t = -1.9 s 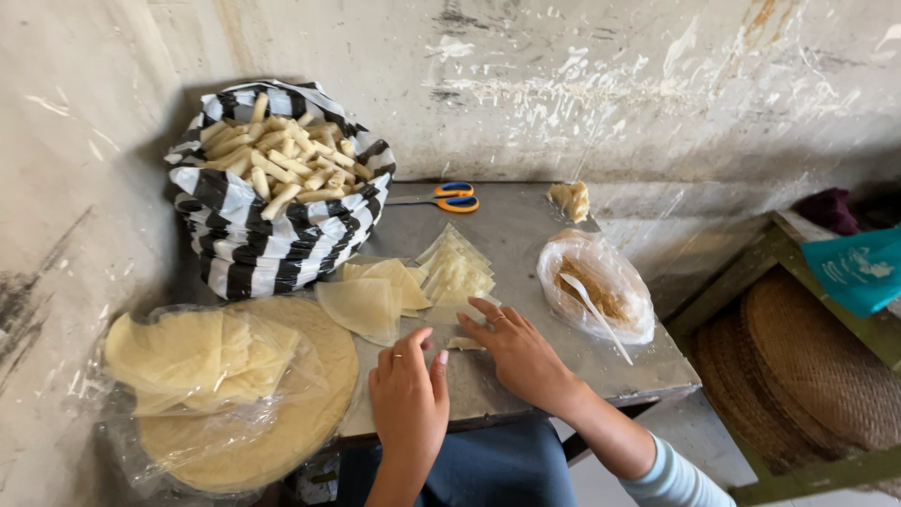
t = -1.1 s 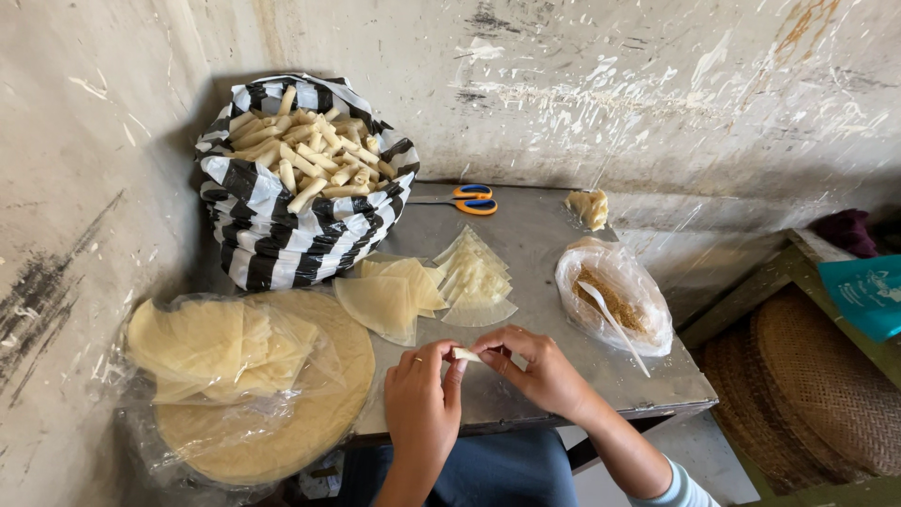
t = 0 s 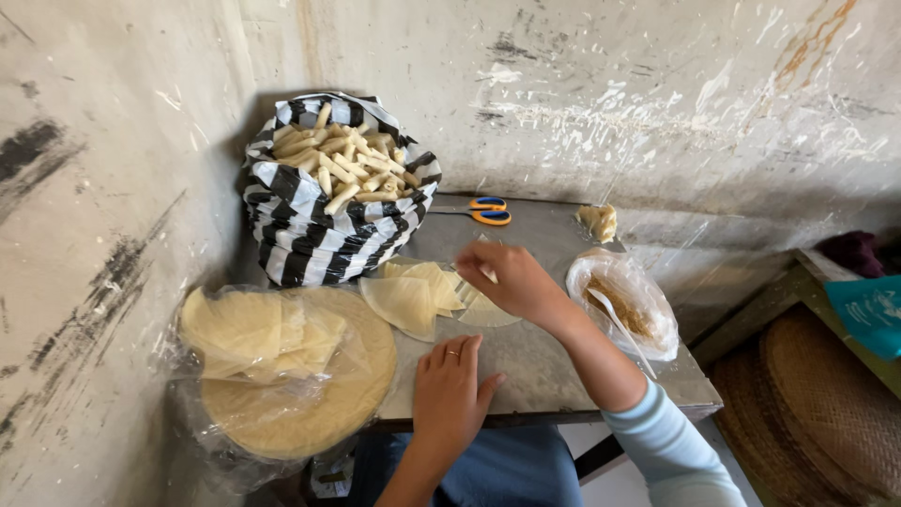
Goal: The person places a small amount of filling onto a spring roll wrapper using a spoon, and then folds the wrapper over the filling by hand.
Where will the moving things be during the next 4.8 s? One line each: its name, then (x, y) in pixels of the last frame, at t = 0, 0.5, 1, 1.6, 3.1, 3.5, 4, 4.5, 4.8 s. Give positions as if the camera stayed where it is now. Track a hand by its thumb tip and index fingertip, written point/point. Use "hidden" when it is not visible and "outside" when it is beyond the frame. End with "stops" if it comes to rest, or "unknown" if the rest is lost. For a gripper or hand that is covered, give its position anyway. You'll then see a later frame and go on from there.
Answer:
white plastic spoon: (619, 327) (619, 327) (619, 327) (619, 327) (658, 328) (604, 354) (554, 377) (568, 381) (642, 318)
triangular spring roll wrapper: hidden (503, 298) (532, 367) (520, 371) stops
left hand: (502, 376)/(476, 335) (504, 380)/(479, 338) (502, 375)/(475, 337) (499, 376)/(481, 371) (490, 373)/(476, 356) (497, 375)/(481, 353) (487, 368)/(482, 353) (488, 372)/(480, 349) (498, 379)/(492, 353)
right hand: (462, 272)/(462, 263) (506, 304)/(507, 300) (515, 395)/(515, 359) (664, 378)/(651, 340) (689, 336)/(676, 331) (650, 358)/(633, 355) (597, 385)/(582, 374) (610, 401)/(595, 394) (664, 354)/(656, 340)

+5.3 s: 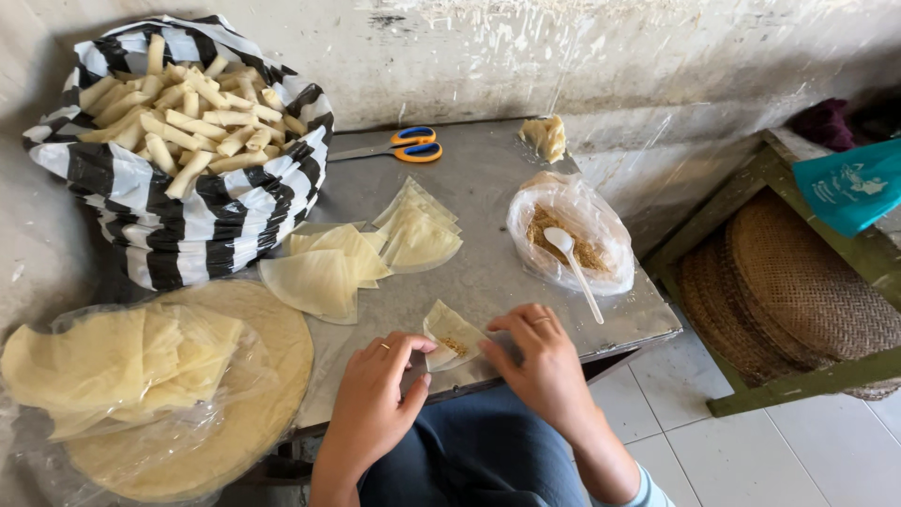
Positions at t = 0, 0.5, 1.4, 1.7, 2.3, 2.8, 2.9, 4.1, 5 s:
triangular spring roll wrapper: (452, 338) (448, 334) (453, 344) (445, 348) (439, 342) (439, 342) (440, 342) (436, 338) (430, 342)
left hand: (429, 379)/(430, 352) (430, 363)/(427, 358) (439, 369)/(435, 367) (439, 370)/(435, 368) (438, 365)/(425, 361) (433, 362)/(424, 357) (437, 362)/(426, 357) (433, 353)/(421, 354) (407, 339)/(382, 312)
right hand: (491, 348)/(498, 330) (466, 343)/(483, 323) (472, 339)/(485, 314) (475, 349)/(475, 334) (450, 365)/(456, 340) (448, 356)/(452, 349) (449, 362)/(451, 350) (447, 351)/(449, 340) (467, 355)/(433, 318)

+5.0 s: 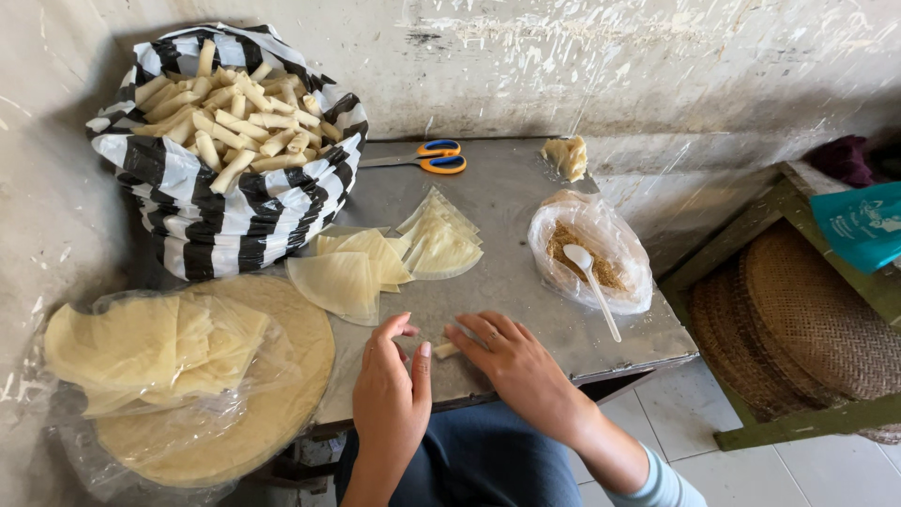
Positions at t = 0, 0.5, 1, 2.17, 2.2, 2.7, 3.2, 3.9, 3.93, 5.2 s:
left hand: (428, 345)/(405, 317) (417, 349)/(401, 315) (418, 348)/(408, 317) (229, 227)/(255, 179) (216, 217)/(244, 168) (180, 194)/(167, 191) (298, 126)/(249, 80) (192, 31)/(174, 51) (192, 29)/(172, 56) (316, 92)/(267, 103)
right hand: (485, 365)/(454, 326) (465, 332)/(440, 295) (471, 340)/(460, 321) (385, 282)/(375, 272) (385, 284)/(375, 273) (384, 281)/(375, 273) (384, 281)/(373, 272) (384, 286)/(374, 279) (384, 286)/(374, 280) (380, 304)/(368, 296)

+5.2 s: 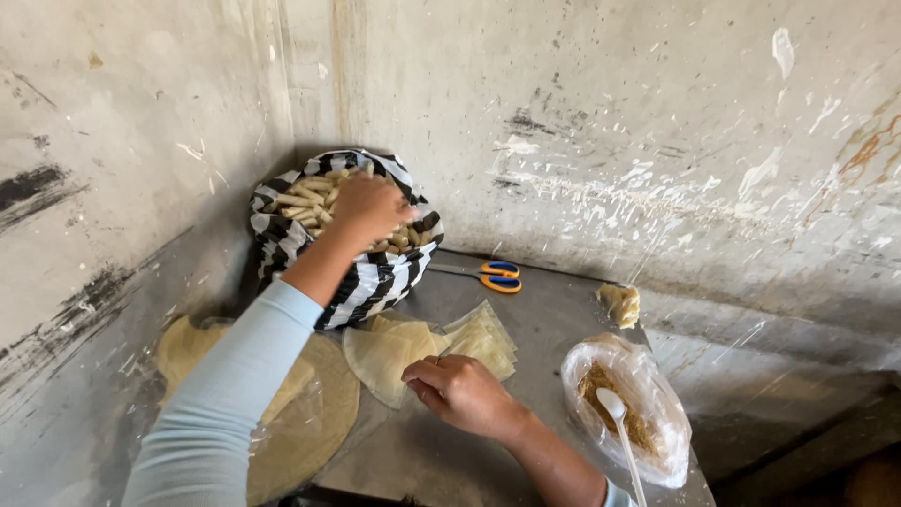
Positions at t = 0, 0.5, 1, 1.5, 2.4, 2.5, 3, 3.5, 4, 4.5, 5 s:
triangular spring roll wrapper: hidden hidden hidden hidden hidden hidden (485, 354) (528, 333) (492, 397) stops
left hand: (421, 215)/(386, 216) (428, 237)/(421, 212) (434, 221)/(419, 184) (299, 271)/(303, 242) (439, 348)/(435, 324) (444, 348)/(445, 334) (447, 361)/(447, 358) (451, 365)/(453, 359) (453, 373)/(451, 363) (469, 393)/(448, 369) (470, 393)/(458, 381)
right hand: (417, 389)/(409, 379) (412, 391)/(407, 382) (419, 387)/(412, 377) (417, 389)/(411, 380) (491, 309)/(491, 301) (479, 332)/(480, 329) (468, 379)/(473, 376) (545, 313)/(538, 315) (496, 369)/(498, 364) (503, 313)/(507, 299) (489, 321)/(488, 306)

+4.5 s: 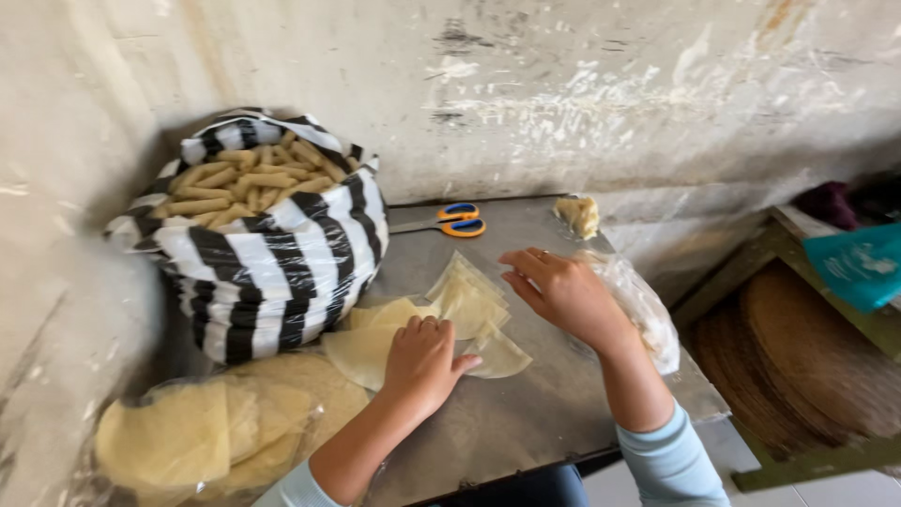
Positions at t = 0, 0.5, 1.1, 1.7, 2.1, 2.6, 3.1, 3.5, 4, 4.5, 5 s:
white plastic spoon: (628, 344) (628, 344) (628, 344) (628, 344) (628, 344) (625, 338) (635, 332) (652, 333) (594, 349) (544, 368) (576, 347)
left hand: (476, 360)/(443, 343) (476, 359)/(461, 353) (486, 364)/(460, 332) (473, 373)/(463, 348) (468, 367)/(454, 362) (472, 360)/(464, 343) (469, 369)/(468, 351) (469, 368)/(469, 343) (463, 363)/(465, 338) (462, 365)/(460, 339) (464, 364)/(468, 340)
right hand: (508, 276)/(507, 259) (493, 288)/(487, 272) (488, 312)/(476, 288) (643, 309)/(644, 293) (670, 335)/(662, 322) (638, 373)/(625, 357) (639, 348)/(641, 336) (669, 340)/(664, 332) (634, 350)/(617, 345) (574, 383)/(559, 369) (603, 374)/(594, 364)

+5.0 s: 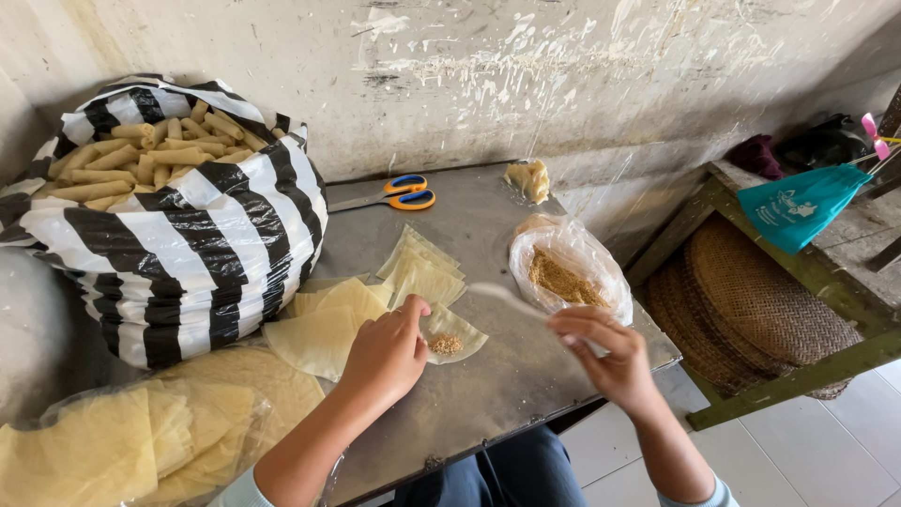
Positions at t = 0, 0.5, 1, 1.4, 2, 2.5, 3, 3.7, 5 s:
white plastic spoon: (532, 310) (580, 305) stops
left hand: (420, 338)/(422, 314) (426, 363)/(436, 327) (435, 361)/(433, 354) (437, 351)/(432, 347) (438, 354)/(435, 347) (447, 357)/(429, 345) (439, 346)/(432, 342) (439, 338)/(429, 334) (444, 361)/(430, 354)
right hand: (559, 334)/(550, 325) (604, 329)/(582, 307) (476, 336)/(486, 322) (474, 338)/(488, 326) (461, 354)/(456, 335) (460, 350)/(450, 337) (463, 345)/(451, 336) (460, 345)/(455, 337) (464, 357)/(463, 341)

